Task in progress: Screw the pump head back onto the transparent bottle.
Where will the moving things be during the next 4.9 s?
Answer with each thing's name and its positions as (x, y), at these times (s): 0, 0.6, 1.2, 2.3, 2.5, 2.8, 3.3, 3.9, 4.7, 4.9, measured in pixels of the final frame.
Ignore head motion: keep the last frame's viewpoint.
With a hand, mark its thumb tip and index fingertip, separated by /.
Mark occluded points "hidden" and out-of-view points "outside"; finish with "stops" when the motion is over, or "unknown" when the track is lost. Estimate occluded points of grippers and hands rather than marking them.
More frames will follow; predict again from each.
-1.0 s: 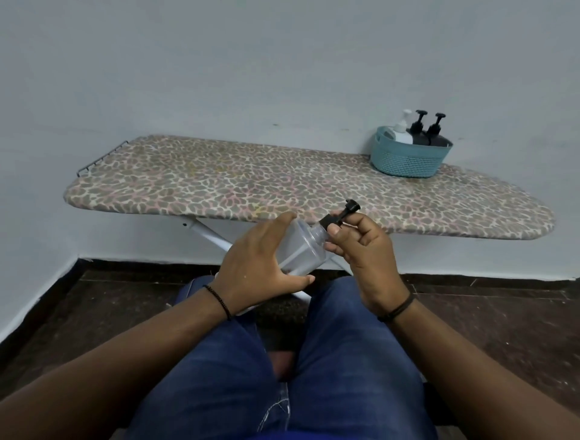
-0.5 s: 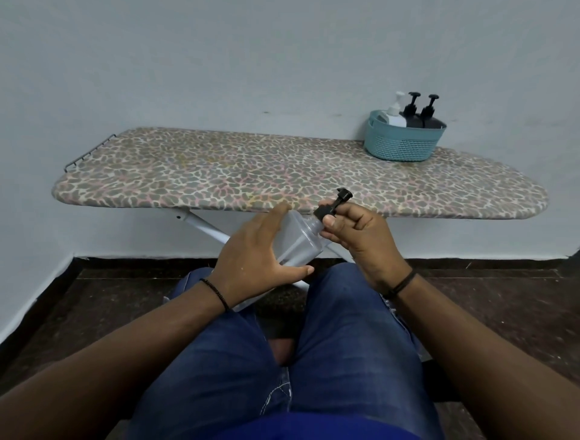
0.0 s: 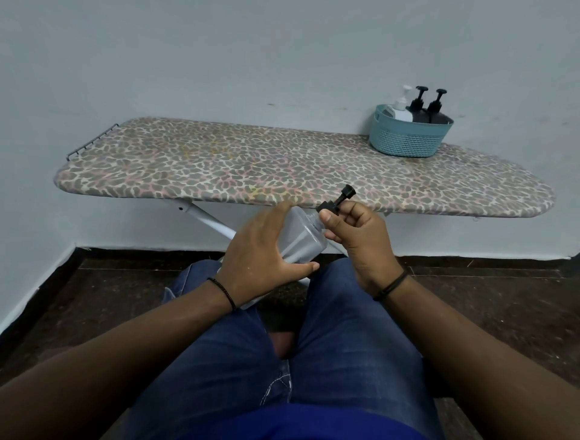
transparent plastic bottle: (285, 250) (278, 272) (277, 285) (283, 271) (285, 271) (286, 273) (287, 272) (285, 284) (286, 270) (287, 273)
left hand: (318, 266)/(292, 204) (313, 262)/(300, 228) (305, 268)/(309, 244) (322, 259)/(304, 222) (325, 261)/(308, 221) (327, 263)/(309, 224) (324, 257)/(307, 216) (321, 263)/(314, 225) (324, 265)/(302, 227) (325, 265)/(307, 227)
right hand: (324, 215)/(326, 213) (323, 217)/(313, 200) (328, 218)/(310, 199) (322, 215)/(316, 207) (317, 212)/(317, 206) (313, 215)/(330, 217) (321, 211)/(311, 201) (318, 214)/(303, 207) (339, 195)/(328, 176) (339, 193)/(323, 175)

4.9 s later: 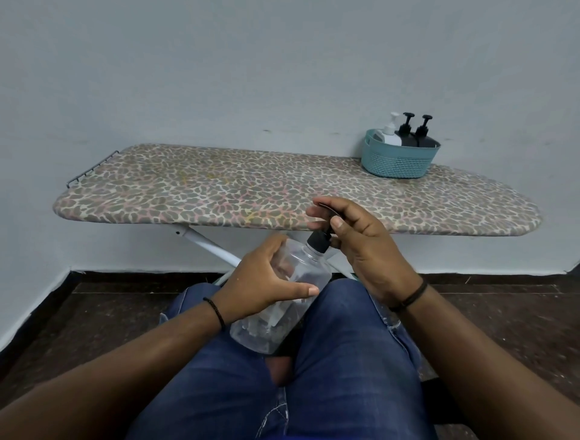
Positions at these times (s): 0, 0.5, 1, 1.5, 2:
transparent plastic bottle: (282, 298) (282, 291) (325, 195) (346, 148) (346, 136)
black pump head: (326, 230) (316, 216) (342, 112) (358, 90) (355, 89)
left hand: (319, 289)/(301, 251) (314, 277)/(296, 237) (324, 203)/(311, 177) (342, 151)/(328, 127) (338, 142)/(336, 127)
right hand: (331, 218)/(316, 201) (307, 250)/(303, 224) (346, 168)/(351, 136) (353, 164)/(357, 145) (353, 153)/(352, 137)

